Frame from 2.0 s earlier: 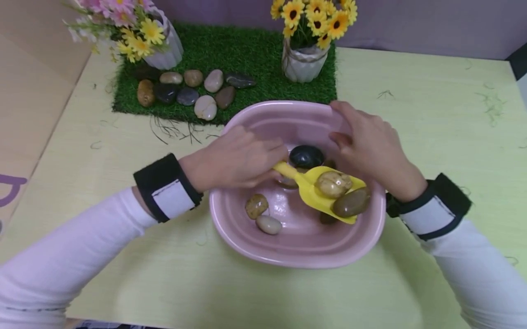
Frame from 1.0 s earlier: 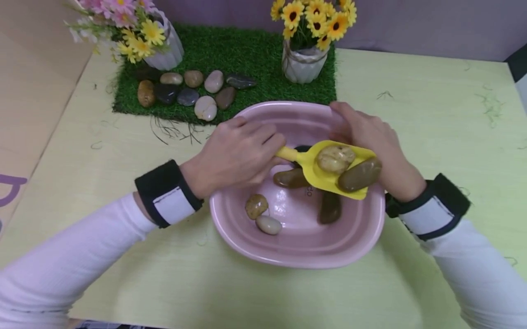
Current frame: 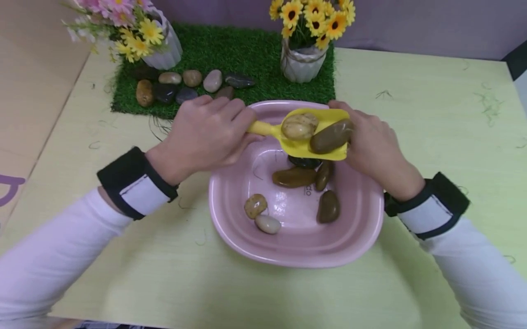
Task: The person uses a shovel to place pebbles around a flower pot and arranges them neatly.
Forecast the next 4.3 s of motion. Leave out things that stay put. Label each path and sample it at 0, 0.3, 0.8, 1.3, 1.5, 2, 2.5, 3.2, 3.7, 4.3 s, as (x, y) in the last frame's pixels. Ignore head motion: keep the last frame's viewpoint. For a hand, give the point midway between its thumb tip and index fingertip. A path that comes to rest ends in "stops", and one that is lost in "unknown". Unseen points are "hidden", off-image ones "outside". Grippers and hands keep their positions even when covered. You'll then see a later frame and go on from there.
yellow plastic shovel: (287, 134) (276, 120) (259, 94) (247, 86) (242, 82) (231, 81) (231, 98) (230, 111) stops
mottled tan pebble: (300, 126) (288, 111) (270, 83) (256, 74) (249, 69) (239, 69) (237, 88) (236, 105) stops
smooth brown oblong pebble: (331, 136) (321, 118) (305, 85) (290, 75) (282, 70) (268, 67) (262, 86) (261, 97) (255, 96) (253, 94)
left hand: (255, 127) (243, 119) (225, 98) (216, 89) (209, 89) (205, 86) (209, 101) (212, 119) (214, 125) (217, 124)

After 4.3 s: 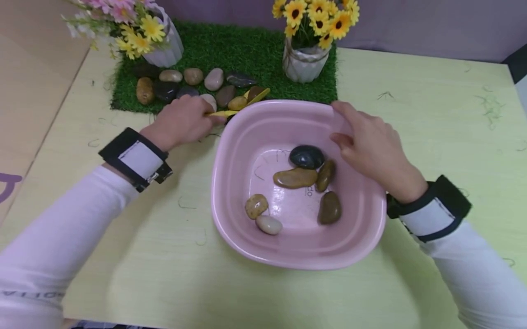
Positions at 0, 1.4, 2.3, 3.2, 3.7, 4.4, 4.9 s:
yellow plastic shovel: (234, 111) (225, 95) (214, 72) (229, 100) (230, 84) (246, 132) (263, 200)
smooth brown oblong pebble: (255, 93) hidden (246, 88) stops
left hand: (219, 124) (215, 106) (204, 86) (215, 122) (211, 107) (213, 143) (239, 228)

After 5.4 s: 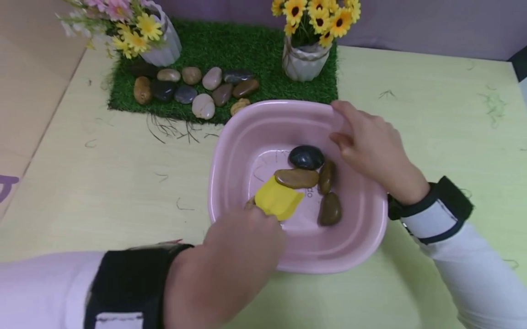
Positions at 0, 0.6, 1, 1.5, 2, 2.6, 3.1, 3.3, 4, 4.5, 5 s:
yellow plastic shovel: (273, 205) (284, 191) (288, 170) (278, 157) (280, 159) (287, 161) (292, 167) (298, 167) (304, 185) stops
large black pebble: (306, 157) (306, 156) (313, 147) (317, 147) (321, 149) (324, 162) (325, 169) (336, 167) (344, 191) stops
long flat caramel pebble: (296, 178) (297, 170) (302, 155) (305, 157) (302, 164) (306, 170) (310, 178) (321, 178) (329, 202) (333, 204) (333, 202)
dark brown oval pebble: (326, 176) (326, 176) (326, 177) (326, 177) (325, 180) (323, 188) (324, 195) (317, 194) stops
olive-brown teardrop pebble: (329, 209) (329, 209) (329, 209) (329, 209) (329, 209) (326, 212) (320, 219) (312, 220) stops
left hand: (259, 242) (276, 224) (279, 204) (256, 171) (259, 163) (269, 156) (272, 169) (275, 170) (275, 177) stops

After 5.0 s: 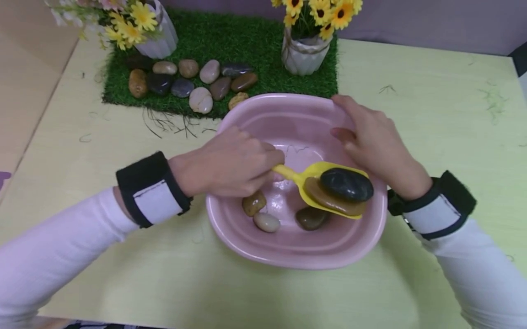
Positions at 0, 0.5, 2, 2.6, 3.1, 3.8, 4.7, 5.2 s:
yellow plastic shovel: (306, 181) (297, 158) (262, 90) (241, 80) (231, 77) (228, 82) (229, 86) (233, 85)
large black pebble: (347, 185) (342, 157) (295, 71) (270, 61) (256, 57) (249, 67) (252, 74) (274, 73)
long flat caramel pebble: (333, 198) (329, 175) (296, 93) (270, 81) (258, 76) (250, 82) (251, 89) (253, 87)
left hand: (276, 177) (265, 156) (229, 95) (210, 88) (206, 83) (205, 88) (212, 93) (217, 89)

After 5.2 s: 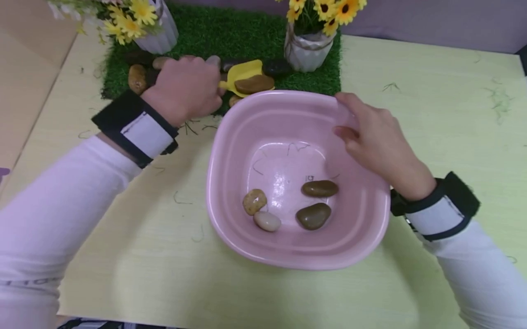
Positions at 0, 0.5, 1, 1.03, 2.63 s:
long flat caramel pebble: (254, 84) (254, 86) (257, 86) (258, 86) (272, 87)
left hand: (218, 86) (210, 85) (212, 77) (212, 77) unknown

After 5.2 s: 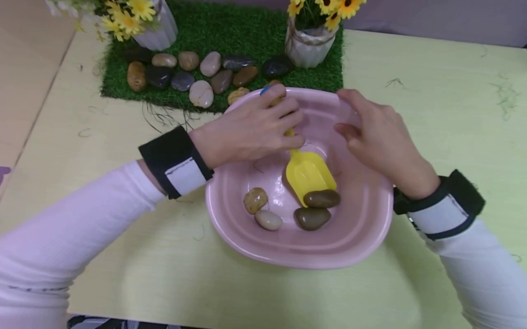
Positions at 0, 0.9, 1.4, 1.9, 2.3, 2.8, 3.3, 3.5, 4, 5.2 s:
yellow plastic shovel: (302, 164) (297, 177) (296, 179) (297, 185) (301, 182) (299, 185) (297, 180) (292, 180) (291, 182) (311, 165)
dark brown oval pebble: (322, 198) (319, 207) (319, 208) (319, 205) (327, 202) (314, 198) (311, 191) (304, 192) (304, 193) (328, 171)
olive-brown teardrop pebble: (312, 218) (310, 226) (311, 227) (319, 230) (330, 234) (330, 221) (327, 212) (316, 213) (317, 214) (354, 191)
left hand: (295, 134) (284, 154) (283, 159) (282, 169) (282, 170) (281, 165) (285, 165) (284, 163) (280, 165) (281, 149)

